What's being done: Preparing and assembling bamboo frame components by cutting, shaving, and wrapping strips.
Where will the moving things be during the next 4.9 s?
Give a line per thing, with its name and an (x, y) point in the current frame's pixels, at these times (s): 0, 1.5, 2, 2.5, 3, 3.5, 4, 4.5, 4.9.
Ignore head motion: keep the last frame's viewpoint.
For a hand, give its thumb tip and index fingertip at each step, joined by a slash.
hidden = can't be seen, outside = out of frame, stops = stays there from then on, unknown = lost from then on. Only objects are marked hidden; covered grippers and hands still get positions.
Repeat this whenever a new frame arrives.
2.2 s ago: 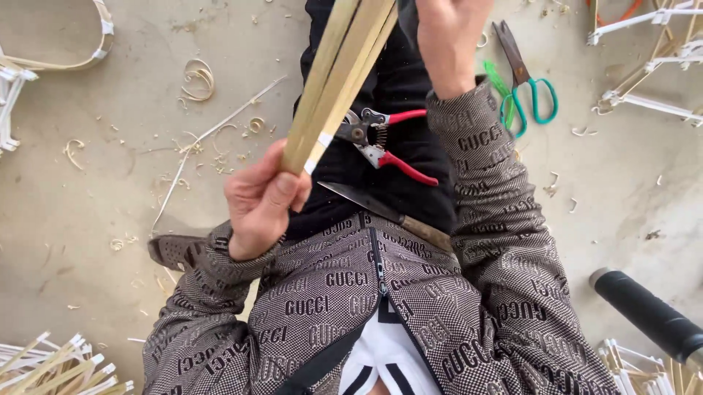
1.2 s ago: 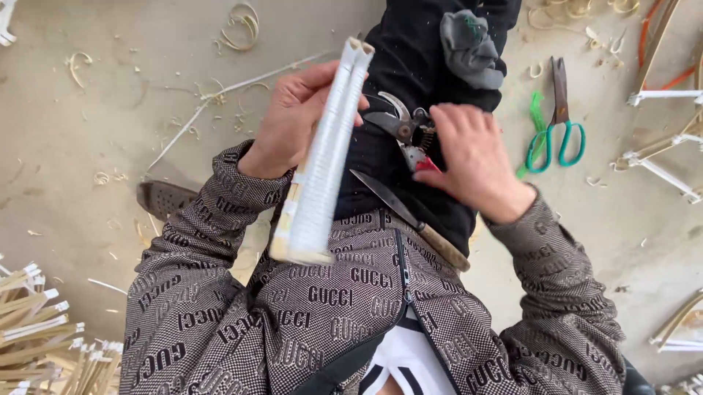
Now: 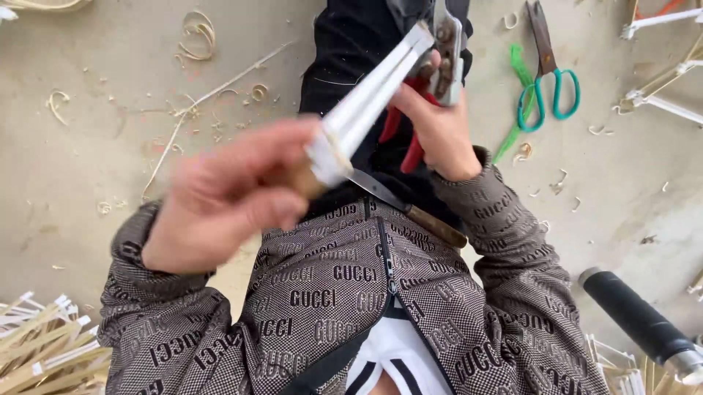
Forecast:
U-shaped bamboo frame with white crossbars: (362, 110) (340, 232) (298, 201) (359, 128) hidden hidden hidden hidden hidden
U-shaped bamboo frame with white crossbars: hidden hidden hidden hidden hidden outside outside (431, 64) (434, 68)
gray cloth with green trim: (409, 17) (409, 17) (409, 17) (409, 17) (409, 17) (398, 16) outside outside outside
red-handled pruning shears: (434, 71) (402, 142) (395, 92) (366, 94) stops
left hand: (288, 194)/(294, 121) (359, 144)/(377, 118) (299, 105)/(321, 98) (217, 18)/(233, 9) outside outside (143, 91)/(213, 98) (347, 154)/(362, 160) (348, 112)/(368, 115)
right hand: (391, 91)/(397, 58) (416, 163)/(401, 104) (387, 105)/(405, 86) (439, 105)/(433, 84) outside (430, 49)/outside outside (373, 16)/outside outside

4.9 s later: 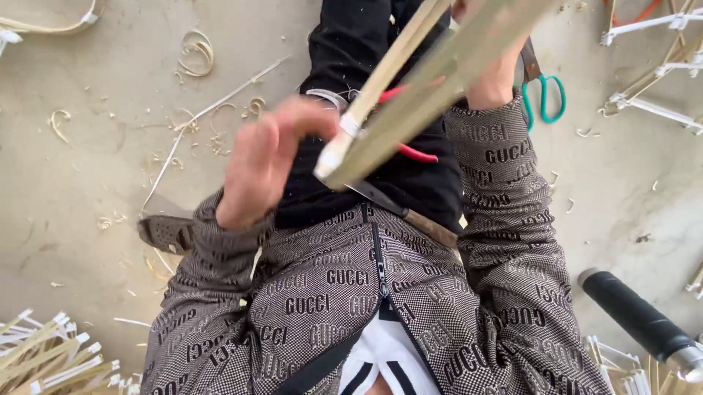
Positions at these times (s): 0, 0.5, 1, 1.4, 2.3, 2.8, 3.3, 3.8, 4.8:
U-shaped bamboo frame with white crossbars: (412, 99) (416, 144) (305, 119) (406, 85) (427, 89) (380, 87) (412, 125) (383, 180) (377, 189)
gray cloth with green trim: (378, 37) (399, 27) (456, 74) (374, 76) (360, 94) (350, 94) (364, 89) (377, 84) (352, 99)
left hand: (331, 144)/(351, 145) (358, 127)/(373, 126) (231, 142)/(217, 80) (330, 182)/(314, 134) (367, 172)/(348, 130) (349, 173)/(331, 129) (300, 133)/(335, 99) (350, 135)/(371, 132) (299, 184)/(327, 170)
right hand: (386, 23)/(388, 24) (406, 4)/(395, 20) (471, 74)/(450, 65) (416, 104)/(407, 99) (356, 96)/(360, 73) (361, 90)/(365, 91) (465, 36)/(463, 44) (392, 105)/(399, 94) (351, 115)/(345, 99)

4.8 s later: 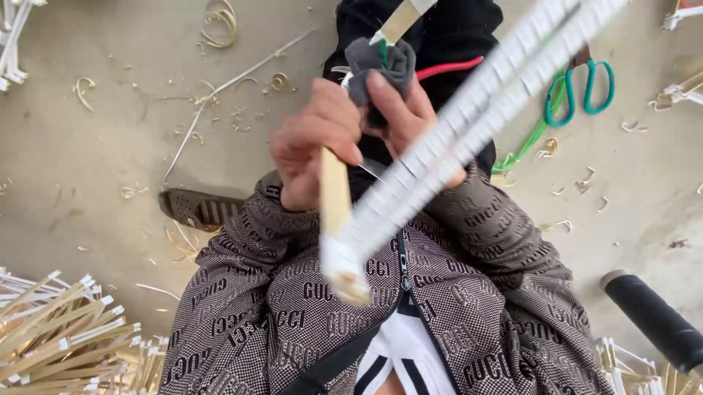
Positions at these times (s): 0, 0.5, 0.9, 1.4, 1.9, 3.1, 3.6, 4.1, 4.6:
U-shaped bamboo frame with white crossbars: (406, 176) (313, 108) (383, 108) (291, 28) (343, 41) (352, 221) (351, 214) (356, 217) (323, 111)
gray cloth with green trim: (381, 68) (442, 36) (416, 12) outside (430, 17) stops
red-handled pruning shears: (423, 77) (423, 77) (423, 77) (423, 77) (423, 77) (607, 83) (432, 131) (414, 136) (487, 85)
left hand: (319, 166)/(350, 151) (303, 151)/(319, 121) (349, 144)/(365, 132) (267, 95)/(294, 81) (221, 54)/(219, 13) (367, 128)/(381, 100) (367, 124)/(382, 106) (370, 131)/(388, 108) (234, 43)/(244, 28)
right hand: (377, 87)/(372, 68) (419, 49)/(416, 44) (407, 33)/(423, 18) (421, 2)/outside (448, 16)/(442, 4) (495, 102)/(531, 65) (432, 159)/(438, 102) (422, 151)/(419, 111) (442, 127)/(443, 76)

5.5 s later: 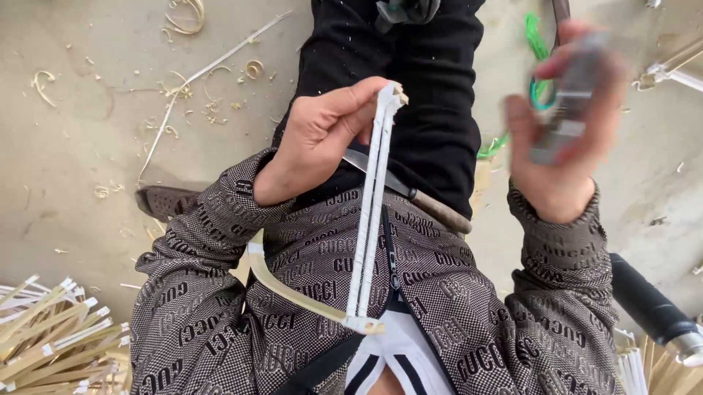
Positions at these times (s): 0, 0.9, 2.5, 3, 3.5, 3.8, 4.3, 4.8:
U-shaped bamboo frame with white crossbars: (365, 219) (347, 232) (426, 1) hidden hidden hidden hidden hidden
U-shaped bamboo frame with white crossbars: hidden hidden hidden hidden outside (171, 1) (400, 38) (370, 55)
gray cloth with green trim: (408, 11) (408, 11) (408, 11) (408, 11) (408, 11) (408, 11) outside outside
red-handled pruning shears: (571, 99) (411, 139) (404, 76) stops
left hand: (376, 111)/(393, 81) (367, 138)/(390, 114) outside unknown
right hand: (513, 101)/(577, 53) (412, 159)/(417, 89) (589, 48)/(614, 11) (532, 11)/outside (485, 11)/outside outside outside (441, 5)/outside

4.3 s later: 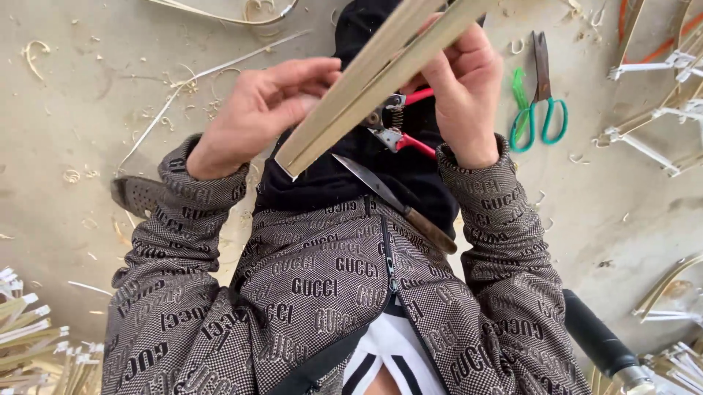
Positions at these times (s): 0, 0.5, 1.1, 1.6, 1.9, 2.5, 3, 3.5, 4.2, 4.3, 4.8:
U-shaped bamboo frame with white crossbars: (373, 82) (346, 91) (459, 199) (465, 194) (473, 185) (511, 176) (533, 163) (530, 165) (512, 181) (517, 177) (410, 144)
gray cloth with green trim: (423, 37) (419, 51) (382, 118) (438, 62) (519, 41) (555, 31) (560, 32) (529, 51) (423, 111) (503, 58) (498, 55)
left hand: (323, 121)/(346, 77) (329, 116)/(348, 100) (379, 137)/(380, 90) (380, 144)/(393, 105) (385, 146)/(397, 105) (391, 165)/(408, 122) (391, 167)/(399, 123) (390, 172)/(401, 128) (382, 157)/(396, 144) (386, 166)/(401, 129) (326, 36)/(367, 61)
right hand: (428, 46)/(426, 27) (407, 61)/(423, 12) (379, 117)/(401, 85) (430, 59)/(435, 52) (465, 45)/(463, 48) (518, 18)/(506, 28) (545, 22)/(524, 28) (514, 60)/(521, 45) (413, 112)/(424, 93) (489, 63)/(481, 65) (488, 64)/(484, 48)

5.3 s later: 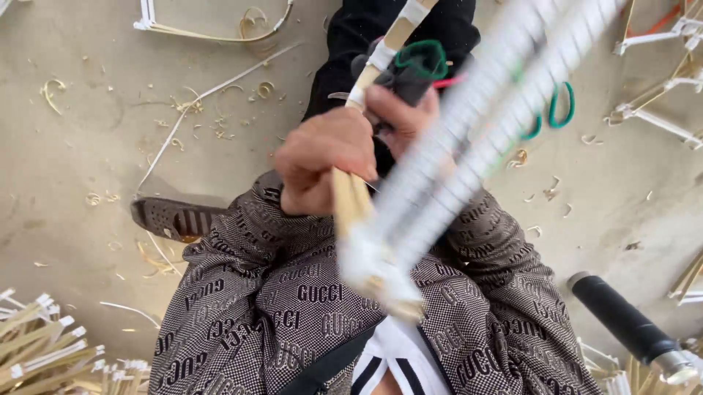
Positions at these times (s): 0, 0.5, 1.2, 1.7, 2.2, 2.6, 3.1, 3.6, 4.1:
U-shaped bamboo frame with white crossbars: (423, 176) (369, 143) (378, 150) (409, 136) (399, 105) (375, 82) (492, 167) (520, 167) (533, 144)
gray cloth with green trim: (412, 75) (356, 69) (364, 59) (394, 53) (371, 49) (414, 45) (452, 46) (474, 50) (452, 62)
left hand: (332, 165)/(353, 160) (332, 170)/(342, 163) (354, 180)/(362, 175) (359, 175)/(369, 172) (358, 157)/(364, 145) (351, 143)/(370, 118) (411, 190)/(417, 180) (413, 207)/(419, 195) (404, 202)/(409, 188)
right hand: (380, 87)/(382, 56) (373, 65)/(353, 54) (342, 77)/(350, 86) (367, 67)/(382, 43) (360, 66)/(365, 65) (389, 61)/(397, 59) (409, 58)/(412, 49) (433, 47)/(436, 41) (418, 59)/(420, 49)

